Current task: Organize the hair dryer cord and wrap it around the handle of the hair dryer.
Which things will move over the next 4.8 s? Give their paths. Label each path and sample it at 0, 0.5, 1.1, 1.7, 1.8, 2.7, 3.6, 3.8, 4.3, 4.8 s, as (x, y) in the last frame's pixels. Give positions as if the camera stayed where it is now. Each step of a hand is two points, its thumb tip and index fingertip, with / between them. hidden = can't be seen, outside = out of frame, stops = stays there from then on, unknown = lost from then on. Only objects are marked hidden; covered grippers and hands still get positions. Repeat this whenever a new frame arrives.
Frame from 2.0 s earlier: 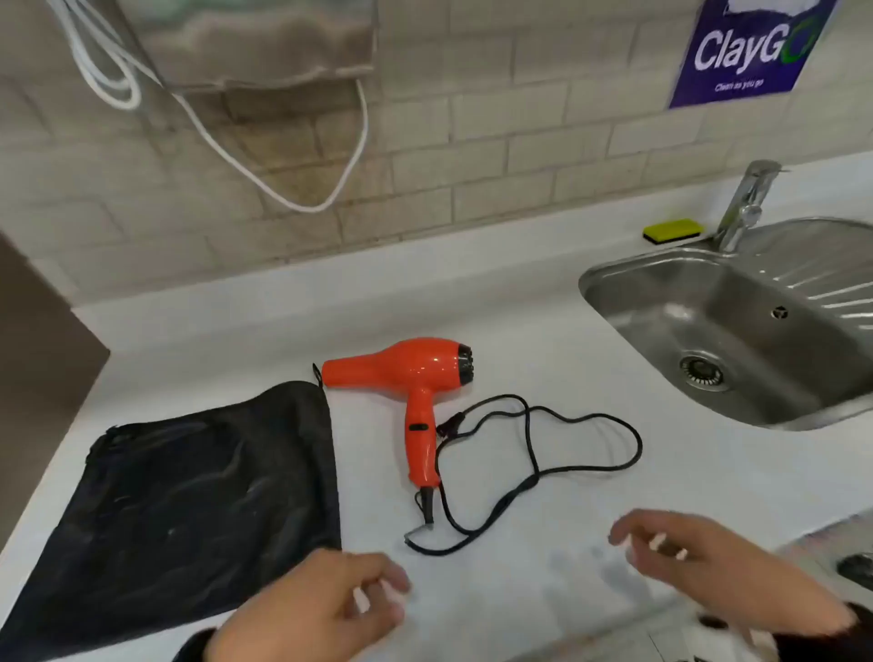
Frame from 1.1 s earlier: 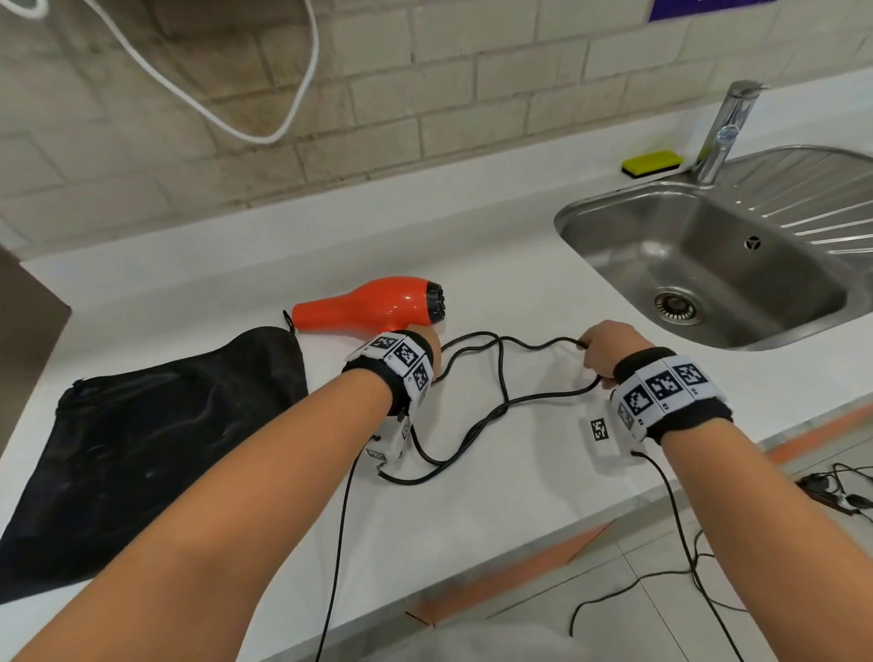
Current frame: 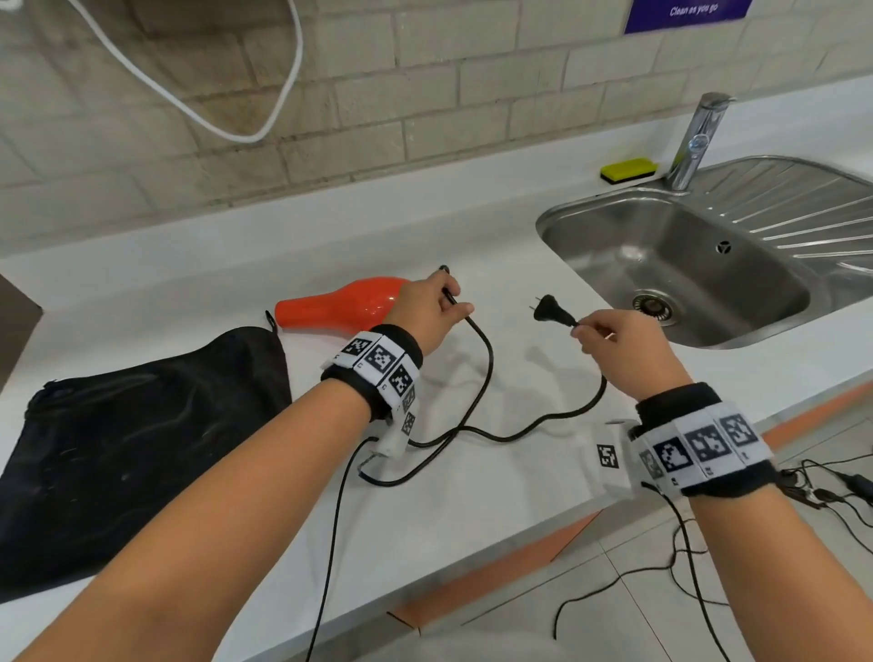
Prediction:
orange hair dryer: (360, 306) (360, 306) (360, 306) (360, 306) (360, 306) (367, 316) (368, 334) (362, 326) (362, 310) (368, 317)
black hair dryer power cord: (477, 410) (497, 390) (461, 343) (493, 367) (479, 384) (495, 311) (429, 405) (418, 397) (423, 391) (421, 389)
left hand: (469, 301)/(458, 289) (500, 352)/(517, 365) (426, 242)/(453, 253) (442, 381)/(450, 389) (444, 373)/(450, 383) (373, 414)/(399, 399) (375, 310)/(386, 276) (363, 297)/(384, 249) (367, 221)/(386, 187) (330, 122)/(350, 137)
right hand: (580, 325)/(571, 334) (521, 291)/(523, 300) (541, 318)/(537, 308) (491, 397)/(467, 375) (478, 403)/(463, 402) (436, 408)/(411, 404) (432, 211)/(422, 221) (413, 179)/(400, 192) (389, 165)/(388, 181) (397, 204)/(367, 178)

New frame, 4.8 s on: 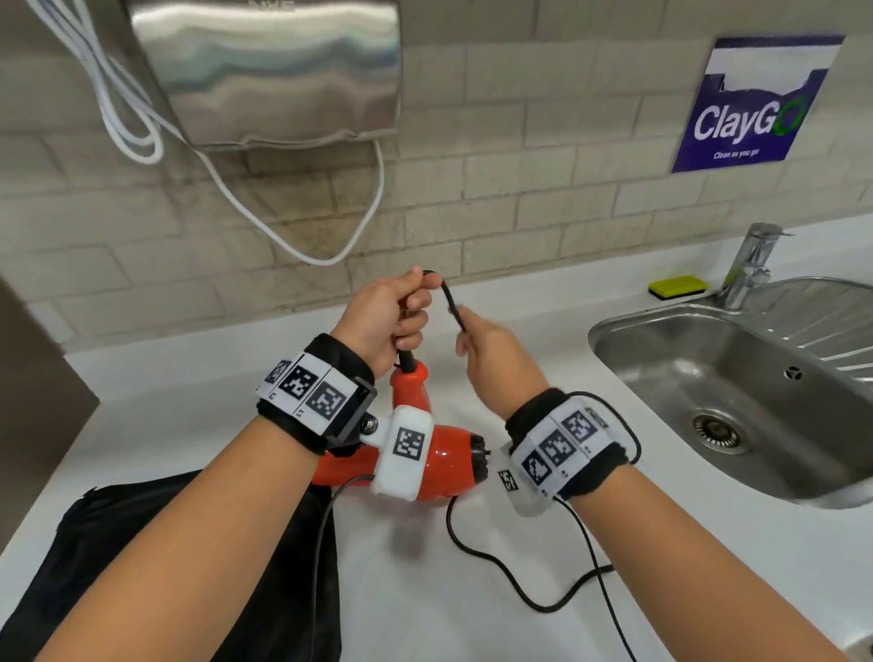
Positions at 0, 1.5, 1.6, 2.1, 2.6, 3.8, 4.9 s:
orange hair dryer: (436, 457) (431, 457) (430, 457) (422, 455) (416, 453) (425, 453) (440, 468)
black hair dryer power cord: (499, 560) (494, 558) (494, 558) (463, 356) (430, 357) (450, 336) (510, 402)
left hand: (418, 267)/(438, 283) (442, 275)/(461, 315) (433, 271)/(456, 310) (401, 268)/(440, 276) (408, 263)/(439, 272) (428, 271)/(445, 315) (459, 291)/(456, 343)
right hand: (472, 339)/(443, 311) (463, 278)/(458, 298) (467, 283)/(451, 297) (474, 398)/(462, 375) (438, 366)/(420, 349) (456, 296)/(442, 309) (573, 501)/(598, 504)

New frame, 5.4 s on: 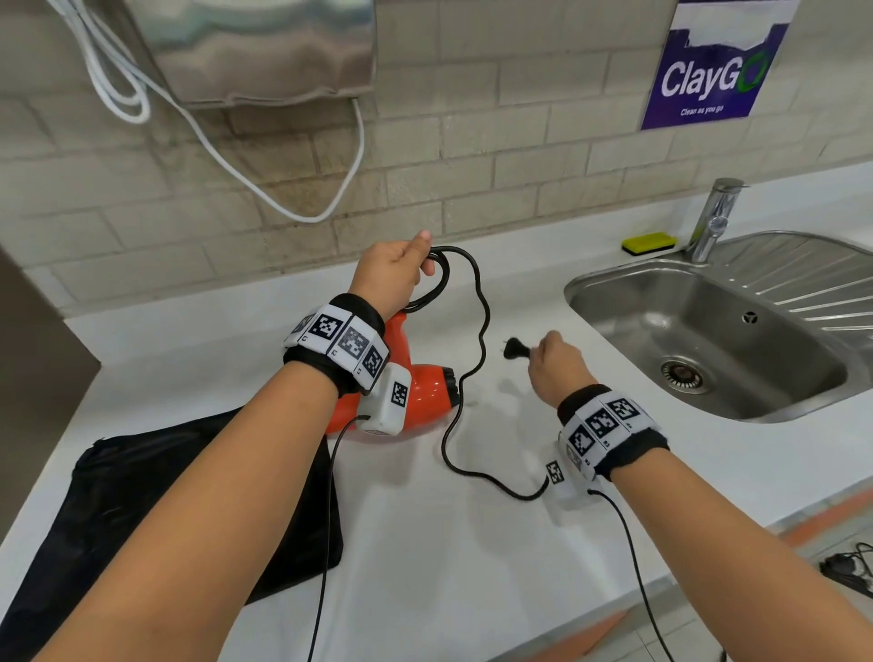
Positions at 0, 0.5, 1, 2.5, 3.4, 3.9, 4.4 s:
orange hair dryer: (421, 390) (423, 390) (407, 383) stops
black hair dryer power cord: (483, 328) (449, 274) (439, 265) (427, 267) (429, 281) (423, 280) (418, 284)
left hand: (427, 228)/(430, 273) (439, 229)/(440, 272) (422, 234)/(429, 264) (416, 234)/(421, 264) (392, 231)/(409, 254) (389, 230)/(408, 253) (378, 228)/(396, 251)
right hand: (538, 350)/(538, 352) (457, 287)/(466, 289) (441, 264)/(456, 236) (415, 282)/(434, 247) (519, 326)/(517, 341) (428, 314)/(396, 285) (491, 351)/(487, 356)

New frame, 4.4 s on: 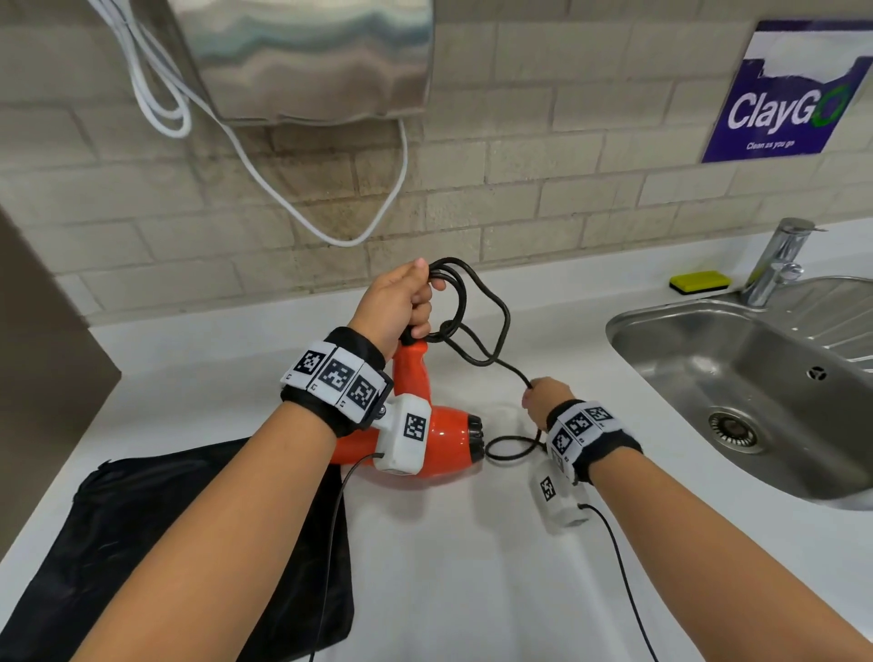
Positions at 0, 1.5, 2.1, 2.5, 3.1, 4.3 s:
black hair dryer power cord: (460, 317) (467, 328) (464, 322) (474, 332) (460, 288) (470, 322)
left hand: (423, 258)/(442, 285) (452, 267)/(456, 288) (445, 263)/(438, 294) (462, 268)/(470, 315) (436, 258)/(446, 287) (455, 278)/(465, 291)
right hand: (533, 393)/(528, 396) (466, 284)/(447, 293) (478, 289)/(473, 317) (481, 234)/(473, 250) (446, 312)/(436, 294) (568, 456)/(541, 442)

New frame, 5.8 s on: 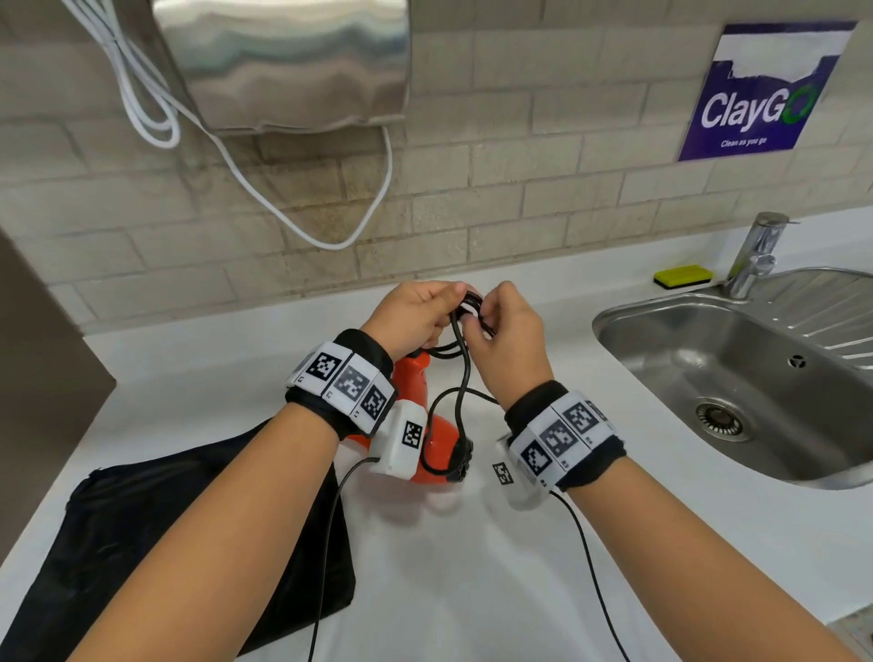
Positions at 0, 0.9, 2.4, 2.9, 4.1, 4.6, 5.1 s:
orange hair dryer: (434, 442) (411, 431) (414, 438) (410, 436) (406, 435) (410, 435) (421, 436)
black hair dryer power cord: (461, 334) (436, 324) (434, 326) (441, 322) (447, 321) (438, 313) (455, 314)
left hand: (458, 281)/(479, 299) (408, 264)/(421, 290) (418, 269)/(432, 294) (416, 283)/(425, 288) (436, 291)/(449, 304) (421, 281)/(435, 280) (439, 285)/(451, 284)
right hand: (471, 313)/(479, 308) (524, 395)/(523, 398) (440, 326)/(424, 323) (506, 363)/(491, 371) (463, 248)/(456, 259) (478, 321)/(463, 318) (469, 431)/(443, 402)

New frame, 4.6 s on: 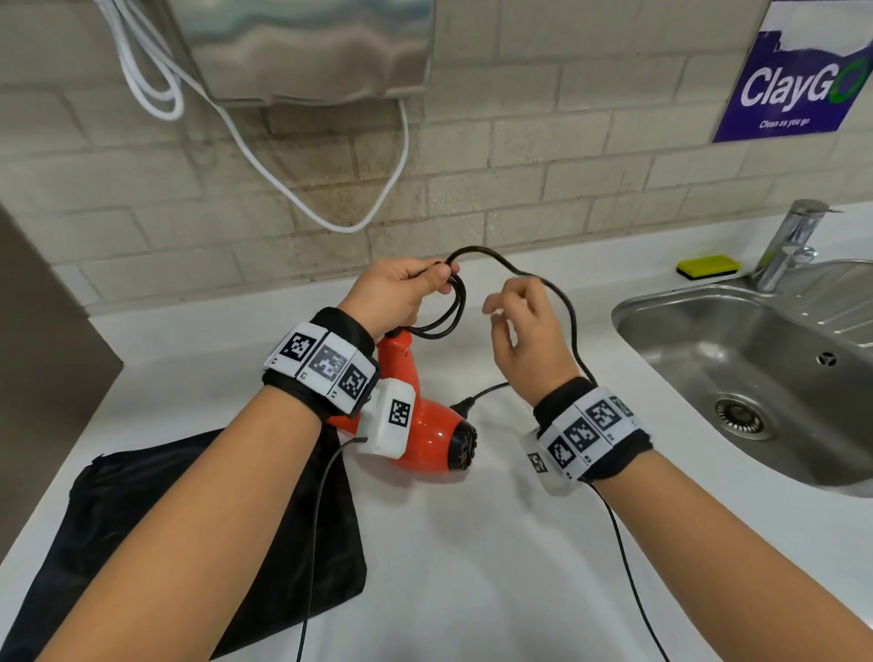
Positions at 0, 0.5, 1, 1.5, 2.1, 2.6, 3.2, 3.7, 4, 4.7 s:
orange hair dryer: (426, 431) (437, 432) (436, 430) (452, 437) (428, 433) (429, 432) (429, 432) (419, 434) (423, 435) (416, 435)
black hair dryer power cord: (457, 303) (473, 303) (464, 291) (490, 287) (448, 318) (444, 319) (452, 322) (445, 319) (450, 320) (442, 318)
left hand: (440, 269)/(455, 267) (459, 273)/(471, 272) (447, 265)/(457, 259) (475, 276)/(491, 261) (430, 269)/(443, 249) (431, 268)/(441, 254) (440, 277)/(456, 259) (414, 270)/(435, 264) (425, 274)/(446, 272) (410, 270)/(426, 266)
right hand: (500, 313)/(484, 309) (483, 424)/(456, 394) (491, 329)/(489, 324) (470, 289)/(492, 272) (484, 324)/(467, 329) (478, 309)/(476, 317) (453, 332)/(424, 302) (540, 373)/(528, 383) (516, 385)/(493, 359) (543, 400)/(530, 404)

